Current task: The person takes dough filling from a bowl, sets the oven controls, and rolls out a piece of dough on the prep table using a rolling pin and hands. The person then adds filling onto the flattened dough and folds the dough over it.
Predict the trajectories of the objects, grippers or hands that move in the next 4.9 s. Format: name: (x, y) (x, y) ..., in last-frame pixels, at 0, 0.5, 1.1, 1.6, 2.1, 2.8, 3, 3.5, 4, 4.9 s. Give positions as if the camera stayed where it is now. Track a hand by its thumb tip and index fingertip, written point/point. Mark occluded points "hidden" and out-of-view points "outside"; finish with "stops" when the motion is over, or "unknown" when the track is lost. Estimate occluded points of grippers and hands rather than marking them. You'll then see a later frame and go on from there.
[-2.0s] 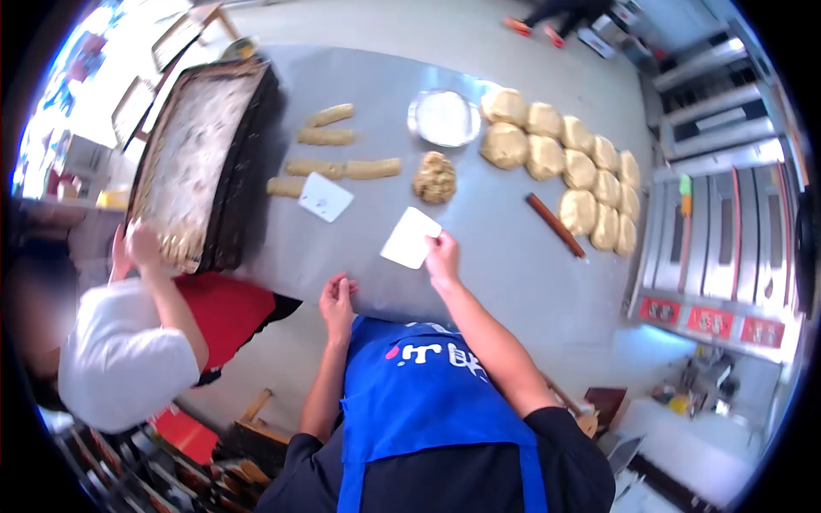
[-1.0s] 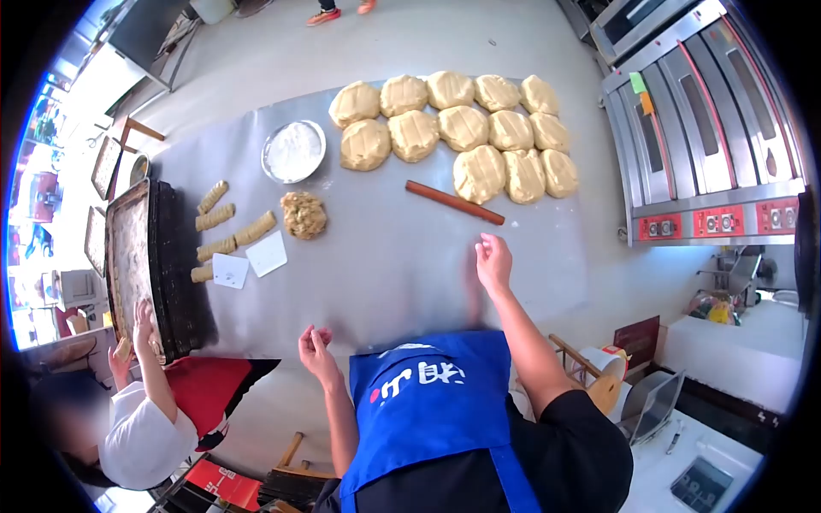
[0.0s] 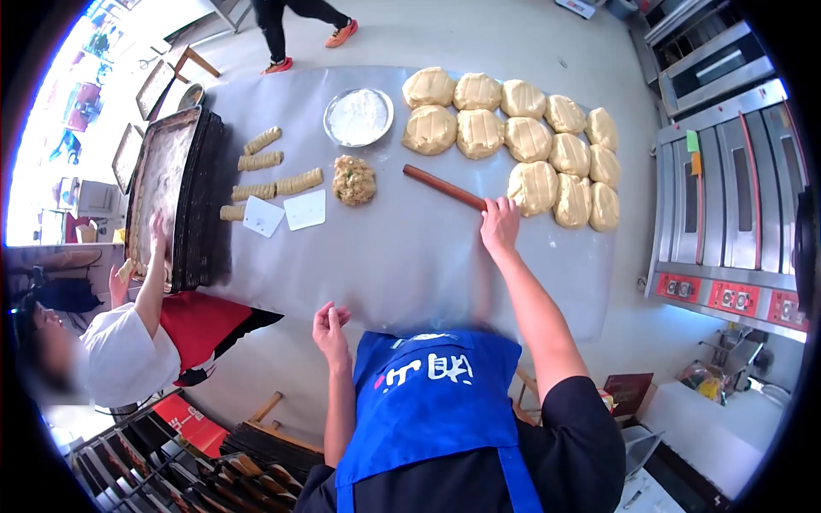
wooden rolling pin: (453, 191) (454, 166) stops
piece of pale yellow dough: (532, 187) (532, 187) (532, 187) (529, 185) (516, 214) (493, 264) (492, 265) (491, 268) (478, 292) (488, 271)
left hand: (330, 309)/(333, 303) (338, 302)/(342, 298) (364, 304)/(348, 290) (363, 303)/(350, 292) (366, 303)/(351, 291) (362, 300)/(351, 293) (361, 299)/(350, 292) (361, 300)/(350, 293) (419, 284)/(414, 261) (481, 233)/(474, 240)
right hand: (483, 213)/(486, 199) (526, 230)/(539, 227) (548, 195)/(547, 197) (548, 172)/(544, 183) (528, 211)/(526, 215) (505, 248)/(525, 237) (517, 245)/(530, 233) (484, 245)/(502, 240) (459, 315)/(473, 299) (486, 237)/(490, 243)

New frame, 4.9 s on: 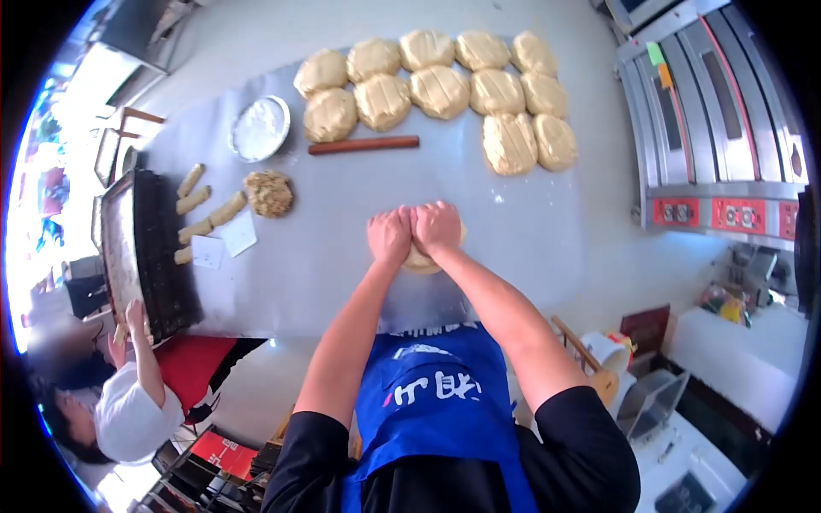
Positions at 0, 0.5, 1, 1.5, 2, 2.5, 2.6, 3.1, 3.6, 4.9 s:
piece of pale yellow dough: (426, 249) (411, 235) (404, 240) (409, 241) (411, 254) (408, 236) (408, 242) (422, 272) (423, 271) (419, 263)
left hand: (405, 210)/(402, 219) (370, 209)/(378, 215) (395, 200)/(390, 210) (398, 245)/(395, 233) (408, 236)/(403, 238) (408, 220)/(401, 218) (408, 237)/(401, 221) (417, 251)/(412, 247) (416, 257)/(412, 252) (424, 238)/(417, 231)
right hand: (412, 212)/(419, 218) (441, 199)/(437, 207) (405, 200)/(412, 206) (405, 255)/(410, 230) (412, 229)/(418, 224) (415, 215)/(420, 210) (413, 234)/(417, 219) (427, 247)/(428, 246) (421, 247)/(425, 247) (421, 239)/(428, 243)

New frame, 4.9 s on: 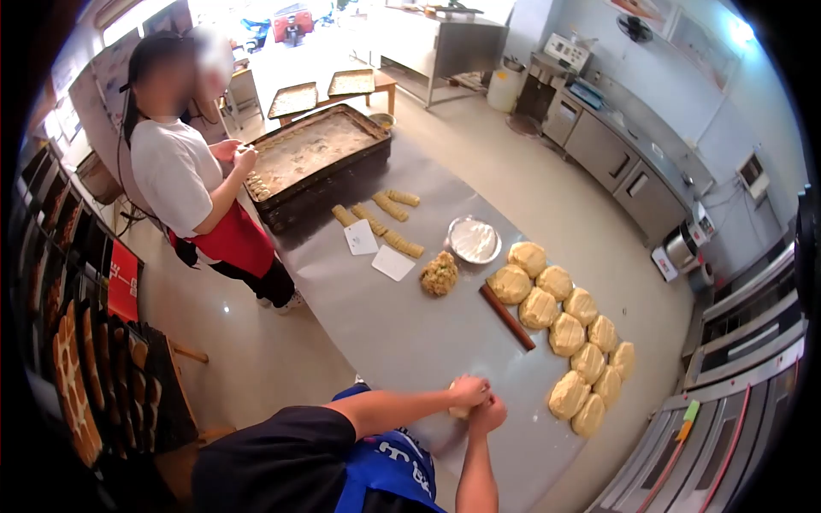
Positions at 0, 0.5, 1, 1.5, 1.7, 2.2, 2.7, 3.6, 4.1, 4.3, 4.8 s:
piece of pale yellow dough: (466, 405) (481, 414) (481, 406) (485, 402) (477, 406) (496, 391) (481, 402) (476, 403) (485, 398) (480, 396) (477, 395)
left hand: (488, 396)/(484, 389) (494, 389)/(489, 388) (498, 385)/(489, 387) (478, 386)/(479, 387) (489, 390)/(483, 392) (505, 373)/(501, 370) (494, 382)/(486, 386) (482, 390)/(481, 386) (496, 382)/(489, 381) (485, 389)/(494, 374) (477, 391)/(479, 376)
right hand: (485, 394)/(484, 400) (504, 411)/(514, 406) (502, 388)/(498, 393) (482, 405)/(495, 394) (496, 391)/(495, 389) (509, 372)/(510, 372) (501, 385)/(495, 384) (516, 397)/(512, 392) (505, 379)/(502, 385) (498, 381)/(507, 378) (492, 387)/(490, 394)

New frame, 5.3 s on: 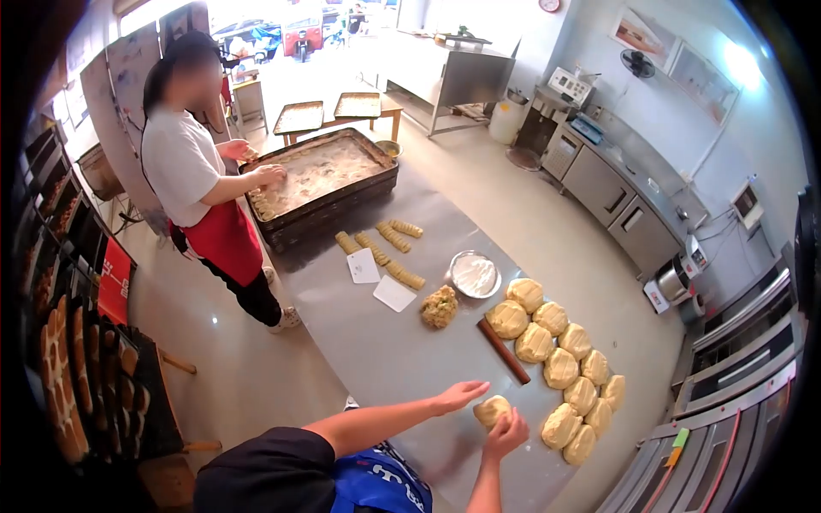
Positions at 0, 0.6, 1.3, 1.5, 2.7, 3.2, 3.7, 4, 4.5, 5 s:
piece of pale yellow dough: (493, 412) (458, 432) (456, 414) (450, 419) (433, 435) (466, 410) (485, 395) (477, 398) (470, 403) (458, 410)
left hand: (486, 385)/(487, 387) (389, 380)/(386, 379) (374, 389)/(373, 384) (384, 407)/(383, 397) (418, 453)/(437, 438) (473, 411)/(486, 397) (503, 387)/(512, 363) (477, 399)/(489, 378) (469, 390)/(478, 361) (446, 409)/(459, 389)
right hand: (506, 412)/(509, 411) (430, 425)/(460, 415) (435, 406)/(467, 395) (438, 418)/(458, 407) (423, 449)/(445, 436) (477, 409)/(487, 397) (507, 387)/(530, 379) (480, 399)/(497, 390) (477, 405)/(501, 395) (462, 424)/(484, 414)

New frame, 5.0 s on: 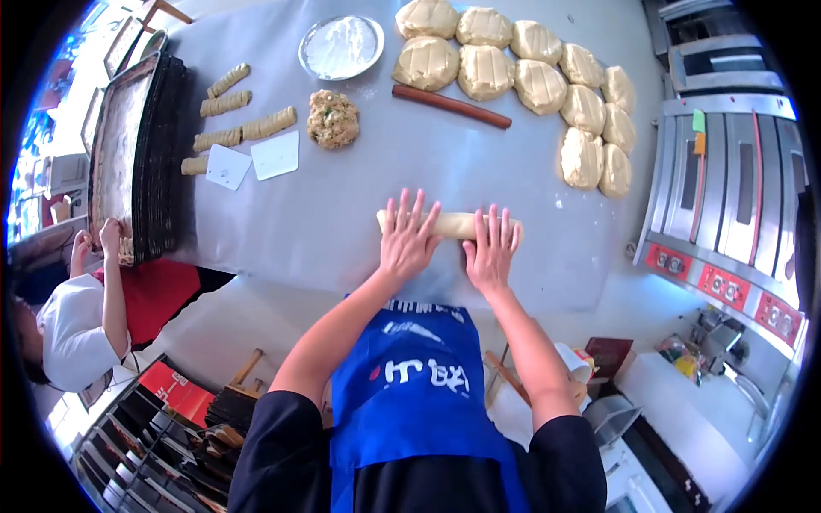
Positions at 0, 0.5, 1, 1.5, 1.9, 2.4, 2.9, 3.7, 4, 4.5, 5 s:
piece of pale yellow dough: (450, 226) (449, 238) (445, 234) (453, 236) (449, 239) (447, 190) (447, 260) (448, 253) (449, 223) (443, 250) (446, 191)
left hand: (437, 234)/(433, 201) (450, 276)/(448, 239) (375, 235)/(370, 222) (398, 223)/(373, 205) (453, 256)/(455, 228) (440, 148)/(410, 114) (423, 296)/(410, 264) (426, 281)/(419, 254) (475, 213)/(463, 179) (454, 286)/(461, 257) (449, 167)/(427, 136)
right hand: (467, 237)/(483, 209) (498, 284)/(517, 260) (518, 243)/(526, 229) (524, 228)/(534, 214) (456, 267)/(466, 231) (484, 148)/(509, 121) (486, 299)/(502, 266) (484, 291)/(491, 260) (468, 230)/(482, 196) (470, 305)/(470, 272) (485, 166)/(504, 139)

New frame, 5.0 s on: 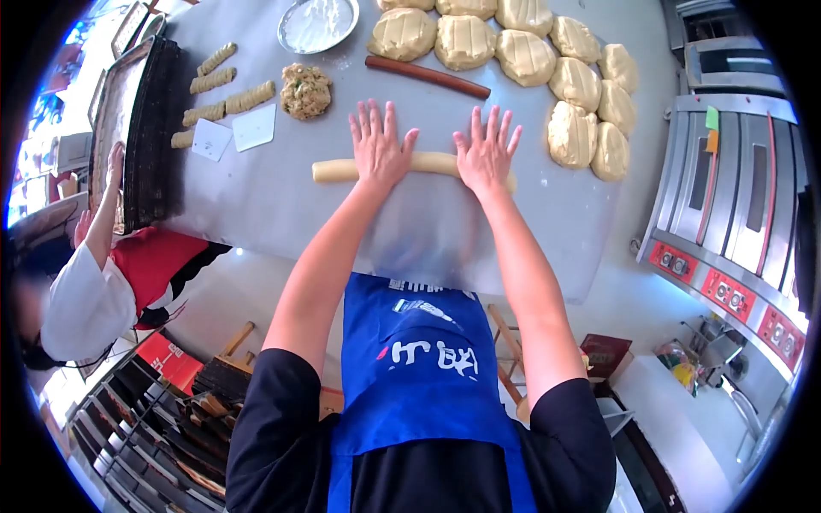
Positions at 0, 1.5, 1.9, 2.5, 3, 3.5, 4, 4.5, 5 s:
piece of pale yellow dough: (418, 163) (419, 137) stops
left hand: (415, 135)/(393, 104) (398, 127)/(380, 89) (282, 242)/(259, 230) (300, 354)/(313, 359) (268, 309)/(278, 310) (297, 324)/(295, 323) (289, 310)/(290, 308) (284, 302)/(289, 303) (270, 281)/(272, 273)
right hand: (456, 135)/(478, 108) (449, 132)/(469, 97) (440, 104)/(445, 97) (317, 21)/(315, 11) (314, 10)/(310, 15) (469, 113)/(470, 138) (505, 215)/(497, 217) (375, 216)/(386, 183) (466, 235)/(486, 207)

